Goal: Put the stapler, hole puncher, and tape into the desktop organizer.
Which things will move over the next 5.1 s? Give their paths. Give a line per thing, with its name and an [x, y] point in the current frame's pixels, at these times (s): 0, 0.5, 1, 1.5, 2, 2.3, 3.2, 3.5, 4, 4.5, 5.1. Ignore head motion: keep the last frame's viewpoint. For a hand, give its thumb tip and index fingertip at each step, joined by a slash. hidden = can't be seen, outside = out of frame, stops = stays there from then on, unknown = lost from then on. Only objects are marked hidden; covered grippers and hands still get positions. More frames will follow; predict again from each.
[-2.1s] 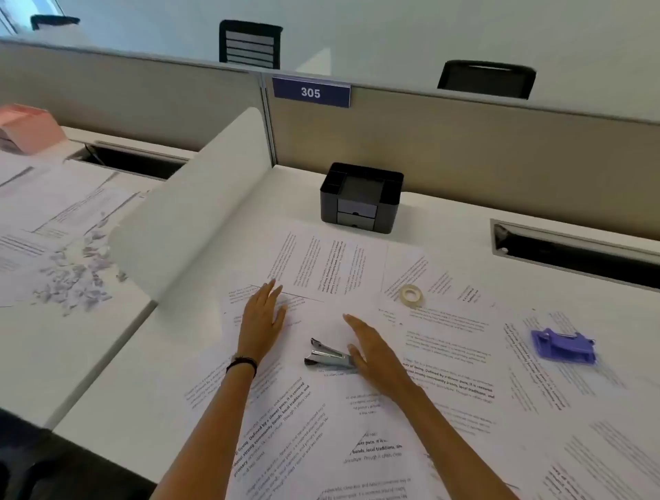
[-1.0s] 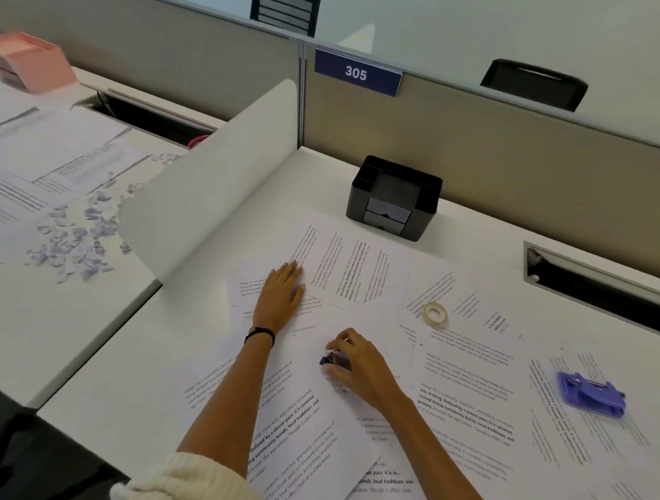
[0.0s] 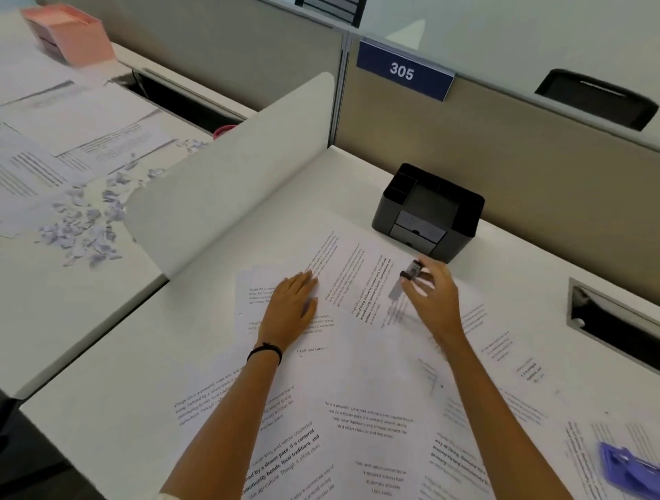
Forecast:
small silver stapler: [406, 277] [419, 182] [409, 192] [402, 195] stops
right hand: [401, 278]/[415, 253] [415, 187]/[430, 166] [397, 197]/[409, 181] [392, 199]/[403, 182] [408, 211]/[403, 196] [432, 226]/[423, 213] [545, 394]/[534, 373] [585, 467]/[594, 439] [634, 488]/[653, 499] [639, 473]/[638, 483] outside

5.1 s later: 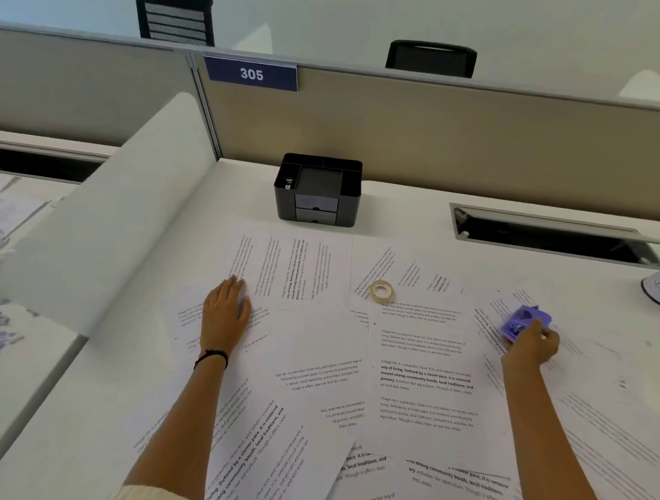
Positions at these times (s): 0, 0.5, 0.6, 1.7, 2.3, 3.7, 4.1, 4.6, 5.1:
purple hole puncher: [526, 324] [480, 289] [464, 279] [340, 170] [315, 148] [303, 159] stops
left hand: [245, 301]/[239, 283] [244, 301]/[239, 283] [245, 299]/[239, 283] [260, 253]/[255, 241] [262, 256]/[255, 242] stops
right hand: [539, 321]/[538, 327] [480, 287]/[480, 286] [463, 279]/[461, 275] [336, 176]/[351, 167] [313, 156]/[317, 140] [316, 165]/[307, 162] [319, 173]/[309, 156] [360, 253]/[357, 242] [369, 296]/[375, 272]

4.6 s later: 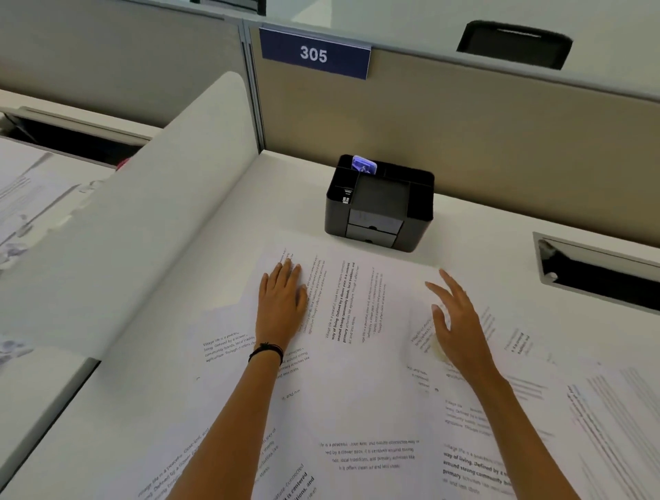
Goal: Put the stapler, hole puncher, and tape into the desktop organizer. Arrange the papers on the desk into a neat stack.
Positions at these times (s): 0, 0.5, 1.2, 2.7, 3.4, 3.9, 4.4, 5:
roll of tape: [438, 348] [446, 347] [430, 294] [380, 200] stops
left hand: [303, 286]/[296, 267] [302, 286]/[296, 265] [303, 285]/[297, 268] [304, 285]/[297, 266] [298, 295]/[300, 290] [304, 347]/[310, 337] [377, 420]/[381, 405] [252, 480]/[246, 451]
right hand: [430, 300]/[424, 281] [430, 351]/[442, 320] [415, 296]/[421, 275] [389, 209]/[386, 196] [407, 327]/[400, 310] [451, 386]/[438, 365] [521, 472]/[509, 443] outside/[519, 467]

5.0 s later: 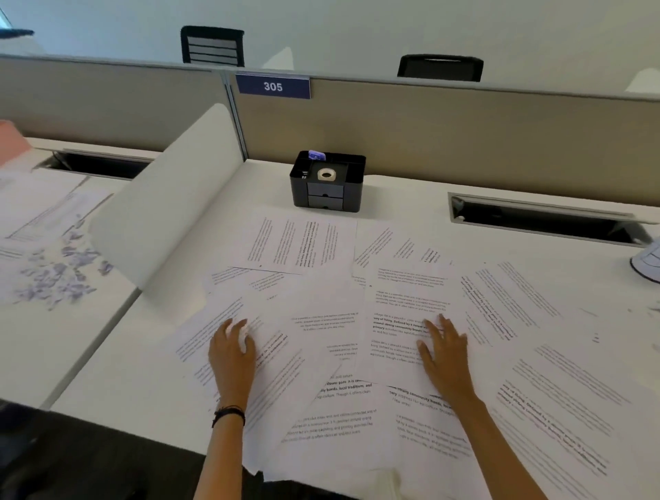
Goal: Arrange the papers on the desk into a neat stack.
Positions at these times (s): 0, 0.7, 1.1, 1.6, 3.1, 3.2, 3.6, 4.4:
bunch of printed sheets: [258, 366] [266, 370] [308, 367] [340, 374] [351, 374] [352, 374] [340, 377] [354, 354]
printed paper sheet: [410, 325] [410, 325] [410, 325] [410, 325] [422, 321] [422, 321] [390, 340] [364, 334]
left hand: [247, 340]/[242, 325] [261, 356]/[207, 334] [303, 352]/[255, 319] [311, 336]/[286, 315] [304, 332]/[296, 323] [309, 335]/[307, 325] [311, 330]/[311, 321] [318, 318]/[306, 300]
right hand: [419, 338]/[424, 322] [355, 338]/[352, 315] [368, 329]/[368, 308] [375, 338]/[375, 313] [383, 345]/[380, 305] [390, 347]/[382, 301] [360, 364]/[346, 319] [413, 323]/[410, 302]

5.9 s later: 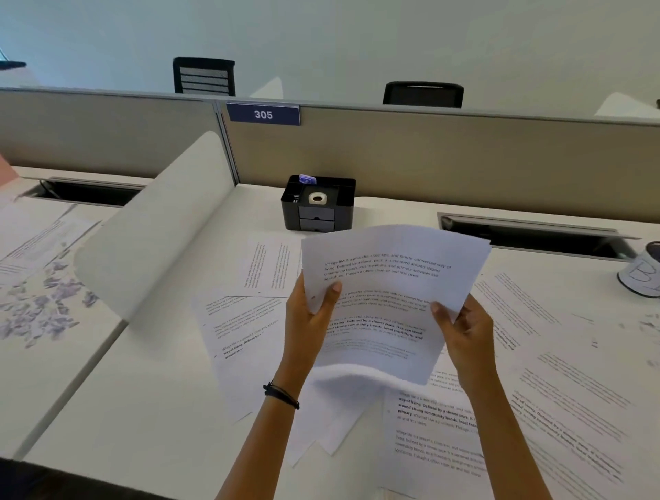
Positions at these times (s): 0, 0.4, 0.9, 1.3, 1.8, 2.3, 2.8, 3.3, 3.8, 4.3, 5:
bunch of printed sheets: [384, 304] [379, 300] [376, 296] [381, 303] [380, 298] [356, 298] [264, 330] [188, 376] [173, 375] stops
printed sheet with blank back: [325, 407] [325, 407] [325, 407] [299, 366] [309, 384] [290, 365] [290, 365] [290, 365] [290, 365] [290, 365] [313, 344]
left hand: [336, 284]/[328, 265] [343, 321]/[330, 298] [335, 319]/[326, 300] [294, 337]/[269, 323] [306, 340]/[279, 321] [297, 322]/[302, 330] [203, 345]/[206, 336] [117, 399]/[118, 389] [133, 384]/[124, 375] [301, 350]/[289, 326] [311, 335]/[313, 326]
right hand: [431, 305]/[436, 289] [409, 324]/[417, 311] [410, 321]/[420, 303] [421, 320]/[428, 304] [417, 317]/[421, 302] [388, 317]/[392, 298] [315, 348]/[311, 332] [347, 364]/[330, 359] [340, 362]/[334, 344] [344, 363]/[337, 343] [351, 354]/[349, 334]

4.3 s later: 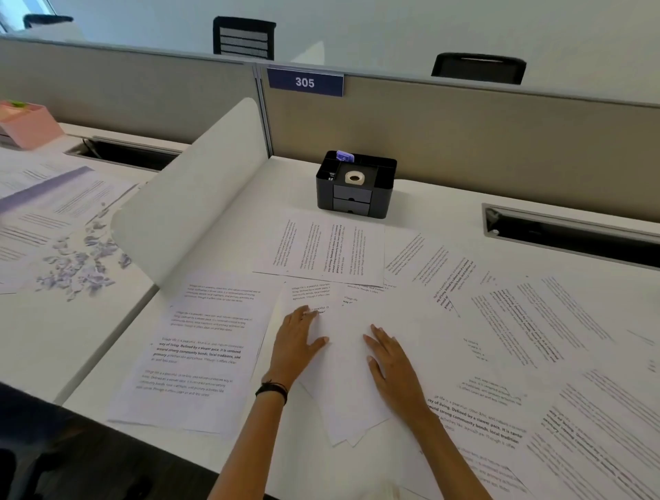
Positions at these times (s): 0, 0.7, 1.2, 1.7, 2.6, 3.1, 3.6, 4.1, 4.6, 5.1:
printed sheet with blank back: [356, 361] [363, 355] [402, 361] [405, 355] [454, 384] [451, 382] [410, 354] [409, 354] [407, 355] [429, 394]
printed sheet with blank back: [355, 439] [355, 439] [355, 439] [355, 439] [350, 392] [354, 394] [352, 404] [314, 360] [342, 264] [423, 309]
left hand: [326, 335]/[315, 310] [339, 323]/[342, 313] [380, 389]/[389, 374] [373, 349]/[383, 339] [353, 343]/[322, 317] [354, 341]/[329, 317] [338, 341]/[326, 317] [294, 305]/[299, 296] [304, 274]/[317, 252] [427, 369]/[445, 353]
right hand: [369, 355]/[364, 332] [379, 347]/[377, 326] [429, 325]/[418, 319] [423, 337]/[421, 328] [501, 365]/[514, 355] [500, 358]/[509, 342] [462, 355]/[485, 323] [456, 356]/[457, 331] [457, 353]/[466, 329] [481, 345]/[476, 329]

